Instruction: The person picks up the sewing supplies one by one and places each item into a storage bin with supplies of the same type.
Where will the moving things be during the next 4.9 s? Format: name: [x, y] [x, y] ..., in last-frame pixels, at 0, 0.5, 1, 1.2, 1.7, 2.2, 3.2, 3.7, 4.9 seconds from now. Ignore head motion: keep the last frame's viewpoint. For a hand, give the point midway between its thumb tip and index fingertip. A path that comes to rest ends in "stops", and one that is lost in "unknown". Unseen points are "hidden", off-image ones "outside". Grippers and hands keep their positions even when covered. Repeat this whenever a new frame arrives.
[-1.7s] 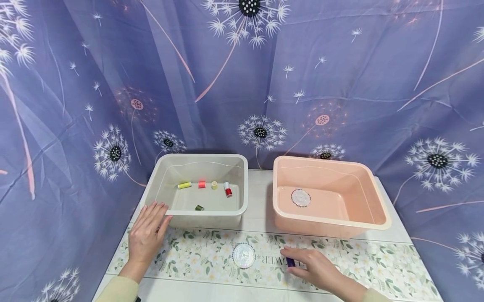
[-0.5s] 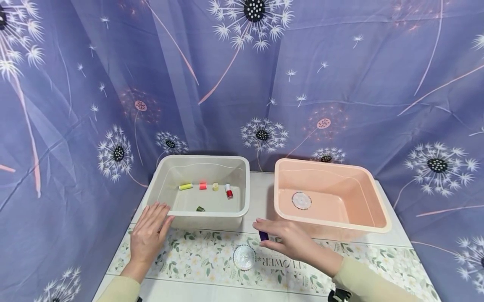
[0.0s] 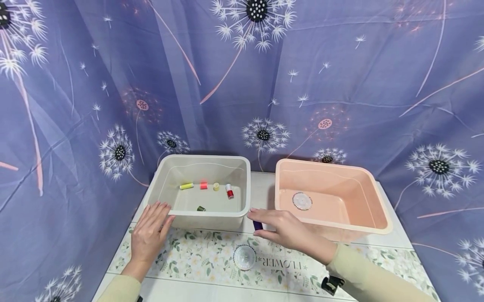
dark blue thread spool: [258, 225] [250, 216] [238, 203] [232, 199] [219, 192] [209, 188] [204, 181] [202, 180] [208, 198]
right hand: [253, 225] [246, 216] [234, 204] [227, 199] [213, 193] [203, 190] [198, 183] [198, 183] [203, 183]

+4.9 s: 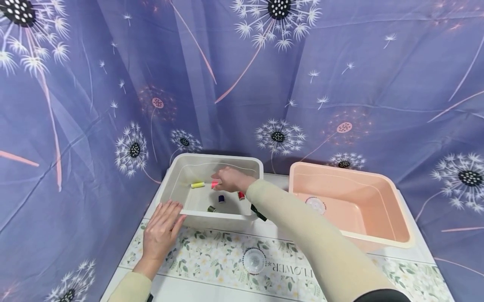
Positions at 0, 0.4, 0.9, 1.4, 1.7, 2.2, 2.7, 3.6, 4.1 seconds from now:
right hand: [215, 183] [220, 184] [228, 186] [237, 191] [244, 193] [256, 197] [272, 206] [300, 219] [313, 222]

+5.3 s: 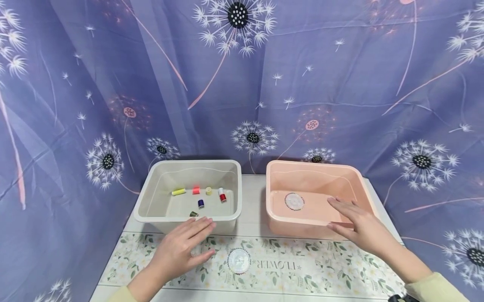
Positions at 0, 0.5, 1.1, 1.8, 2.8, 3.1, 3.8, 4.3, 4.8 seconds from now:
left hand: [218, 238] [231, 255] [232, 263] [232, 264] [238, 262] [239, 262] stops
right hand: [331, 213] [343, 217] [351, 219] [352, 220] stops

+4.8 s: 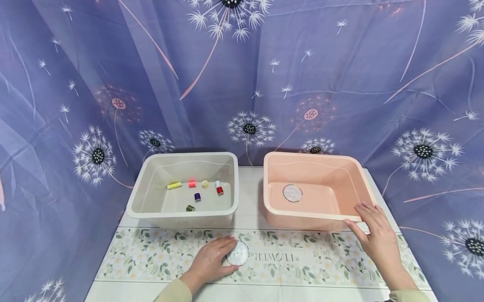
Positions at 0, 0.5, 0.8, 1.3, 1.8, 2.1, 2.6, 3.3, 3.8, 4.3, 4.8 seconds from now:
round white wheel of sewing pins: [237, 253] [238, 253] [238, 251] [237, 249] [238, 248] [238, 248] [238, 249] [239, 249] [240, 251] [246, 250] [254, 245]
left hand: [241, 255] [241, 254] [241, 251] [240, 249] [242, 248] [242, 247] [242, 248] [243, 247] [243, 248] [250, 248] [258, 244]

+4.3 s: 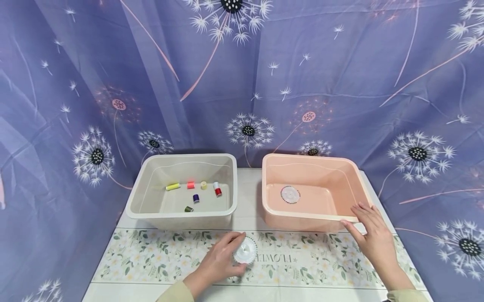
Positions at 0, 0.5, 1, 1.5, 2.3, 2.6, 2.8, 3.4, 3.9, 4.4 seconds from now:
round white wheel of sewing pins: [245, 251] [253, 247] [258, 244] [265, 235] [281, 213] [287, 206] [290, 203] [296, 194] [296, 186] [298, 180]
left hand: [249, 249] [256, 244] [261, 240] [266, 229] [279, 205] [284, 198] [286, 196] [290, 186] [294, 181] [298, 177]

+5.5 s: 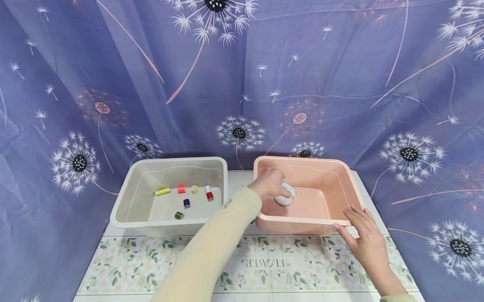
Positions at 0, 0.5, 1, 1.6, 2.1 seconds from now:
round white wheel of sewing pins: [287, 190] [274, 213] stops
left hand: [289, 187] [292, 189] [291, 186] [280, 185] [270, 190]

